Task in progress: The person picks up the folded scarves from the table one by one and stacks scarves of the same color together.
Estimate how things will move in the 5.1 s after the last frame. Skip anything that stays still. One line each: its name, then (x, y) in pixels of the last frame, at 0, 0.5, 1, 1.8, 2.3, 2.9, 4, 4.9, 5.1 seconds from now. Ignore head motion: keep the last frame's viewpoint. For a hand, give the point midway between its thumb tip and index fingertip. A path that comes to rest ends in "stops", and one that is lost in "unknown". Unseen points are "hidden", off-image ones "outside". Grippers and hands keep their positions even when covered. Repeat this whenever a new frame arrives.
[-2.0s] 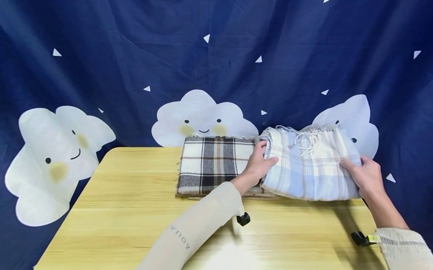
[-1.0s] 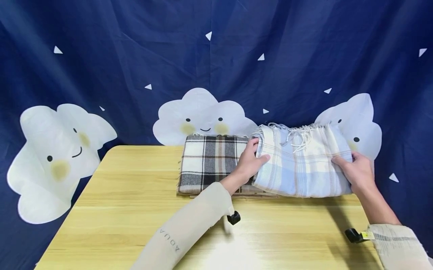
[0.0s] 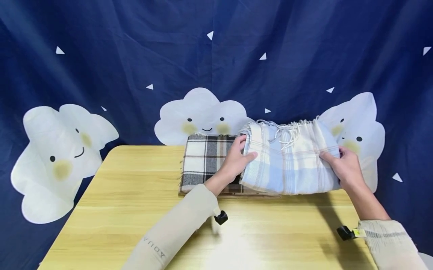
light blue and white plaid scarf: (289, 157) (280, 156) (272, 153) (260, 152) (252, 152) (242, 153) (235, 154) stops
left hand: (250, 143) (241, 142) (233, 139) (221, 137) (214, 138) (205, 140) (197, 142) (193, 147) (193, 148)
right hand: (325, 151) (314, 148) (306, 146) (294, 144) (285, 144) (277, 144) (269, 145) (269, 150) (269, 152)

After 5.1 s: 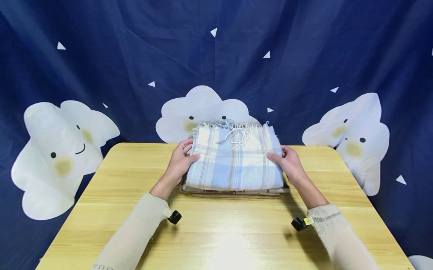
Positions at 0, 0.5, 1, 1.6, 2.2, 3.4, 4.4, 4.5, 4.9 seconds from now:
right hand: (271, 151) (270, 152) (270, 154) (270, 156) (269, 158) (270, 157) (275, 151) (276, 150) (279, 147)

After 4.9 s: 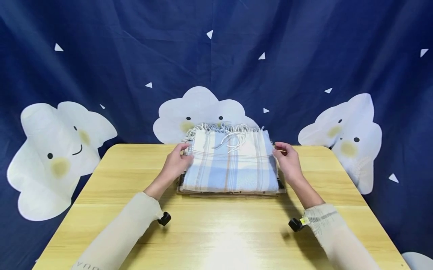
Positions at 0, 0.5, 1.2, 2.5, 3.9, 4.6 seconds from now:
left hand: (189, 149) (192, 146) (207, 150) (220, 164) (216, 162) (212, 161)
right hand: (275, 147) (268, 144) (244, 150) (230, 163) unknown

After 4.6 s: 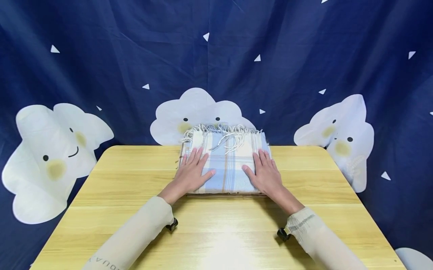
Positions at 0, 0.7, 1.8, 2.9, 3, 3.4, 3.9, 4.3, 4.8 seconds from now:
left hand: (210, 161) (205, 159) (220, 151) (210, 150) (209, 150) (206, 150) (201, 151) unknown
right hand: (249, 159) (252, 157) (226, 152) (235, 148) (237, 148) (242, 147) unknown

